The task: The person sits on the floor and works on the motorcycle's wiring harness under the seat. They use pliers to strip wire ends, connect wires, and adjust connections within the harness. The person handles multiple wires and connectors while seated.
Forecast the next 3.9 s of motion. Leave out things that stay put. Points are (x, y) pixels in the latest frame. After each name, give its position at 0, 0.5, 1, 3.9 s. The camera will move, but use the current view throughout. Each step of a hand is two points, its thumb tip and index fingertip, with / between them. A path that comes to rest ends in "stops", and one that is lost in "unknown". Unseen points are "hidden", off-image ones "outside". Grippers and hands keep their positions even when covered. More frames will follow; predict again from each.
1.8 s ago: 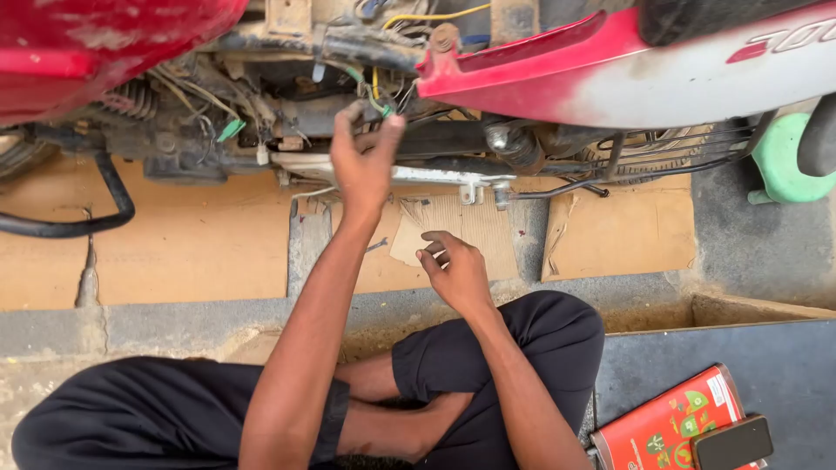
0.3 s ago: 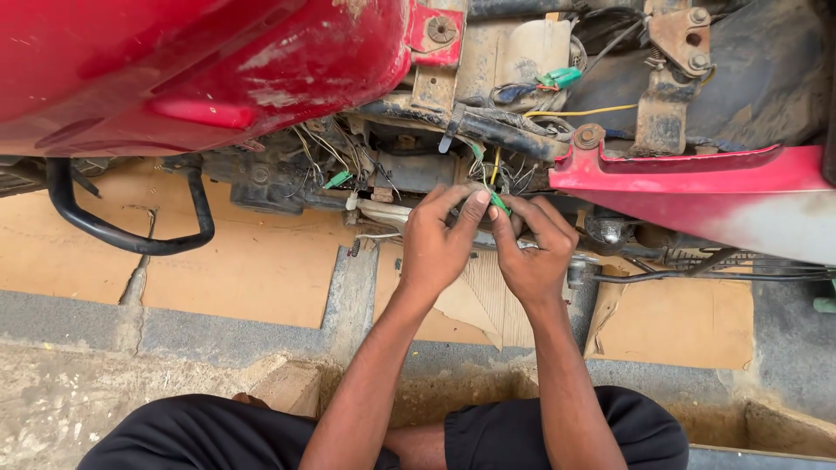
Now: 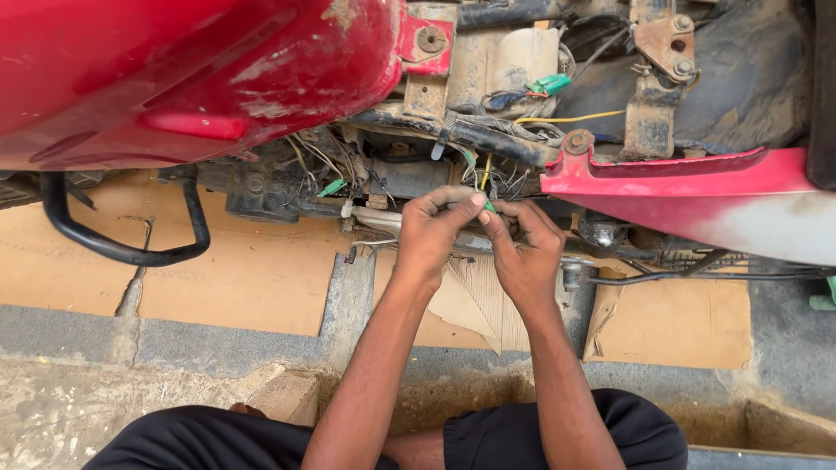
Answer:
green wire connector: (487, 205) (484, 203) (477, 208) (465, 219)
left hand: (481, 201)/(480, 195) (468, 195)/(472, 191) (458, 199)/(462, 192) unknown
right hand: (483, 214)/(492, 206) (480, 211)/(489, 211) (480, 213)/(488, 213) (470, 247)/(480, 238)

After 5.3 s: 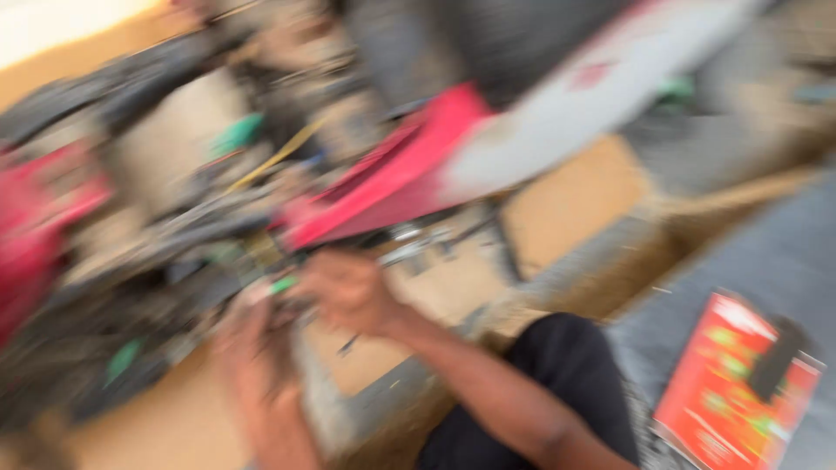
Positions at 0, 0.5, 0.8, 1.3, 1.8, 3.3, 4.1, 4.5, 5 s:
green wire connector: (282, 285) (260, 287) (267, 282) (282, 298) (290, 297) (301, 291) stops
right hand: (325, 295)/(297, 288) (293, 286)/(279, 279) (284, 287)/(292, 285) (322, 298)/(301, 300) (305, 294)/(308, 292) (306, 289)/(314, 285) (312, 289)/(316, 285) (316, 291)/(306, 283) (306, 295)/(305, 289)

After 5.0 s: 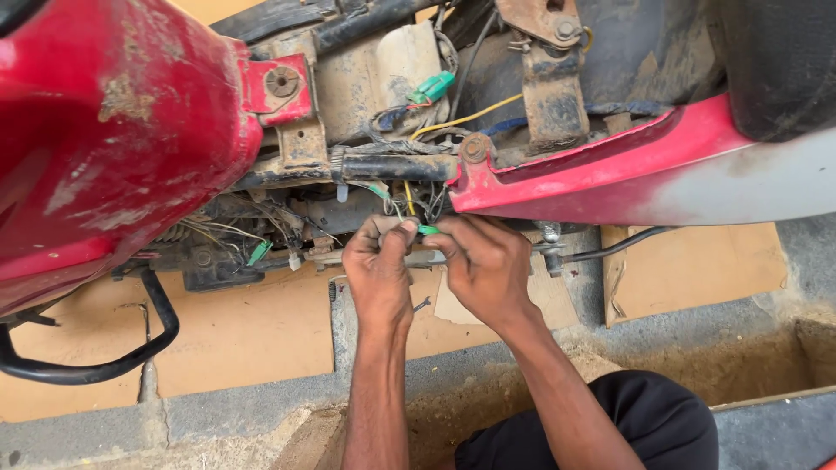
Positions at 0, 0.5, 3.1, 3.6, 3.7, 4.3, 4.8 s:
yellow-handled pliers: hidden hidden hidden hidden hidden (554, 356) (428, 289)
green wire connector: (427, 230) (420, 232) (423, 201) (416, 201) (413, 205) (429, 206) (429, 217)
left hand: (403, 224)/(404, 231) (404, 224)/(405, 225) (414, 223)/(411, 196) (420, 210)/(411, 198) (418, 212)/(407, 202) (410, 215)/(412, 202) (394, 223)/(401, 207)

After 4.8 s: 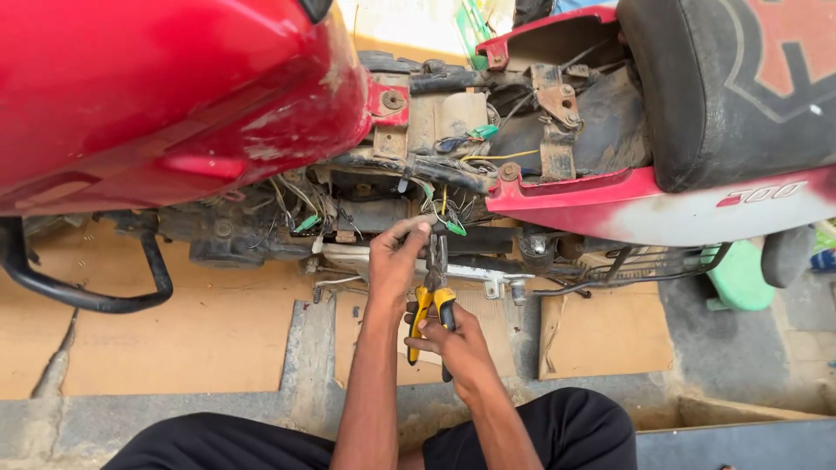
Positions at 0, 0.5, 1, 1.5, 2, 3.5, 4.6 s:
yellow-handled pliers: (435, 292) (443, 292) (442, 285) (441, 281) (444, 279) (442, 293) (454, 285)
left hand: (426, 226)/(432, 217) (437, 230)/(435, 216) (437, 230)/(434, 218) (439, 232)/(436, 218) (438, 234)/(437, 221) (433, 228)/(426, 234) (433, 234)/(434, 223)
right hand: (425, 322)/(420, 306) (430, 314)/(426, 301) (428, 304)/(425, 297) (430, 299)/(426, 291) (425, 298)/(429, 290) (432, 327)/(435, 292) (449, 307)/(448, 289)

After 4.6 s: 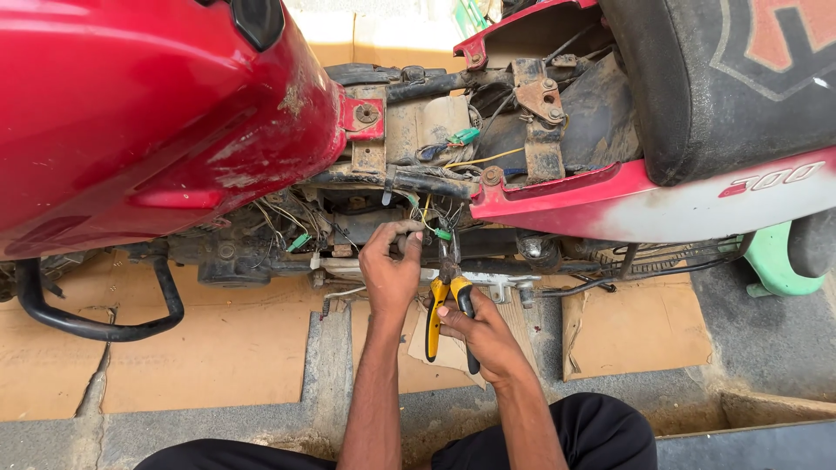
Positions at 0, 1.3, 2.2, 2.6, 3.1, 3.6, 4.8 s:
yellow-handled pliers: (448, 286) (443, 282) (476, 313) (481, 328) (469, 365) (466, 360) (434, 318)
green wire connector: (443, 235) (425, 242) (448, 246) stops
left hand: (418, 237)/(418, 225) (414, 235)/(416, 227) (398, 225)/(401, 230) (404, 238)/(408, 239) (417, 246)/(424, 249) (383, 241)/(377, 237) (413, 241)/(407, 240)
right hand: (443, 310)/(443, 290) (427, 314)/(440, 285) (470, 339)/(473, 317) (471, 356)/(467, 330) (466, 380)/(457, 362) (463, 379)/(454, 360) (428, 351)/(428, 314)

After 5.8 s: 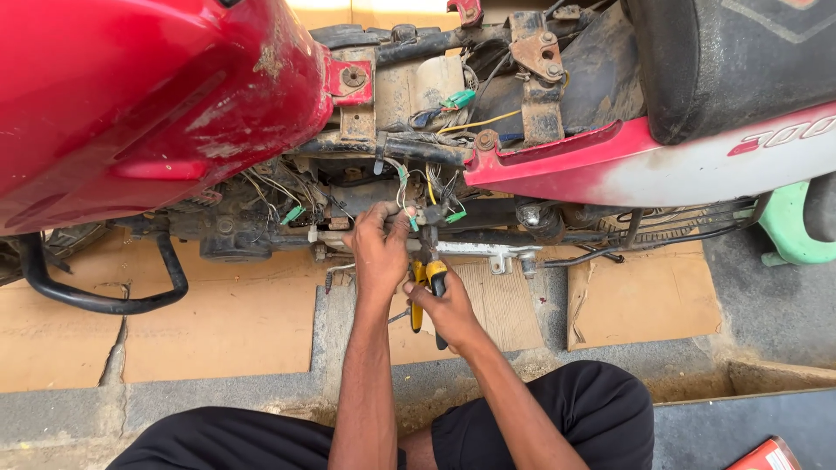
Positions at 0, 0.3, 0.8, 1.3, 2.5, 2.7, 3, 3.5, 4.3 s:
yellow-handled pliers: (427, 272) (430, 268) (438, 267) (498, 351) outside outside (660, 464) (662, 449) outside
left hand: (410, 212)/(404, 216) (406, 215)/(397, 220) (382, 221)/(376, 221) (395, 206)/(394, 210) outside outside outside outside outside
right hand: (409, 283)/(413, 266) (413, 293)/(413, 267) (425, 290)/(424, 276) (482, 367)/(476, 341) outside outside/(702, 467) outside/(686, 461) (639, 459)/(695, 447) outside/(673, 461)

